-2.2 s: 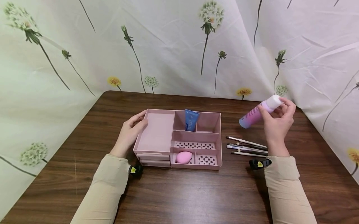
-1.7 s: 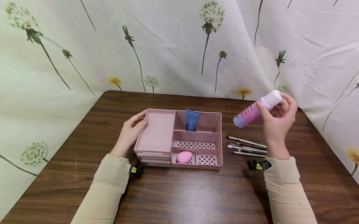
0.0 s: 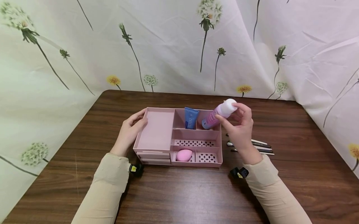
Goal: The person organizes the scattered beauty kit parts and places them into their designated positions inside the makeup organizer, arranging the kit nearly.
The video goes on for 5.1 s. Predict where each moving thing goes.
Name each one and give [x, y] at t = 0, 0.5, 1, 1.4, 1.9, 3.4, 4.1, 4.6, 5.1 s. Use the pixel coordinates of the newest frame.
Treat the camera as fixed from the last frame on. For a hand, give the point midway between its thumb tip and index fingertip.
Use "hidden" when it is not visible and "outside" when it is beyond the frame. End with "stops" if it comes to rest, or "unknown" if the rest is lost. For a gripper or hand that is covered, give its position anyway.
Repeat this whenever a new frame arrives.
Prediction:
pink and blue bottle with white cap: [219, 114] [216, 117] [214, 118] [213, 118] [209, 117] stops
right hand: [218, 110] [212, 113] [208, 116] [208, 114] [208, 113] [232, 119] [239, 127] [240, 136] [239, 140]

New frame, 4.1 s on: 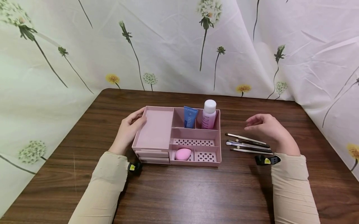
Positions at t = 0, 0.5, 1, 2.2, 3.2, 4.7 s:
white makeup brush: [246, 139] [246, 139] [246, 139] [247, 139] [247, 126] [243, 114]
right hand: [238, 126] [239, 136] [238, 139] [237, 140] [237, 127] [234, 113]

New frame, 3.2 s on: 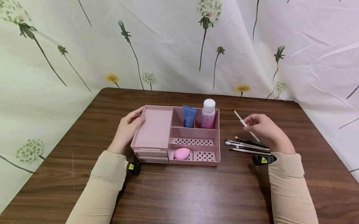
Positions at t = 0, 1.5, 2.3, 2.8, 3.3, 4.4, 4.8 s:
white makeup brush: [246, 126] [242, 114] [229, 113] [218, 117] [208, 123] [174, 126] [164, 123]
right hand: [236, 127] [233, 113] [219, 111] [209, 115] [199, 120] [165, 120] [156, 118]

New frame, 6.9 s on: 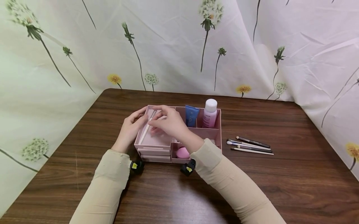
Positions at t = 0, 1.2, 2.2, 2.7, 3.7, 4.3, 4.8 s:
right hand: [143, 114] [171, 126] [197, 124] [210, 118] [224, 118] [223, 124] [218, 129]

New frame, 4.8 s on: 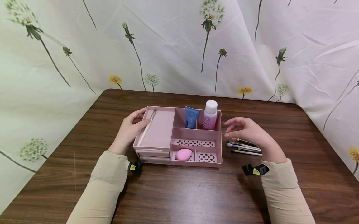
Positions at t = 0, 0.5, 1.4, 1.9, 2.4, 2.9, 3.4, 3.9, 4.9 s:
black makeup brush: [251, 144] [251, 144] [251, 144] [251, 144] [255, 145] [256, 145] [254, 143] [253, 139] [249, 129]
right hand: [218, 130] [218, 132] [225, 134] [230, 137] [233, 141] [233, 141] [231, 139] [231, 132] [233, 116]

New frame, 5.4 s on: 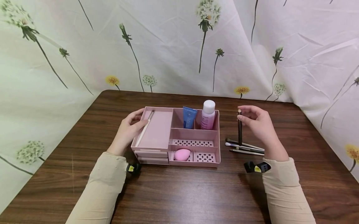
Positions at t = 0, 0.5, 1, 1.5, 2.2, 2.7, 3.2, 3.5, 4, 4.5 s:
black makeup brush: [240, 128] [237, 125] [230, 127] [224, 128] [221, 127] [216, 127] [205, 130] [198, 129] [186, 126] [172, 123]
right hand: [231, 112] [231, 109] [226, 110] [220, 112] [220, 110] [217, 110] [204, 111] [197, 110] [184, 107] [171, 104]

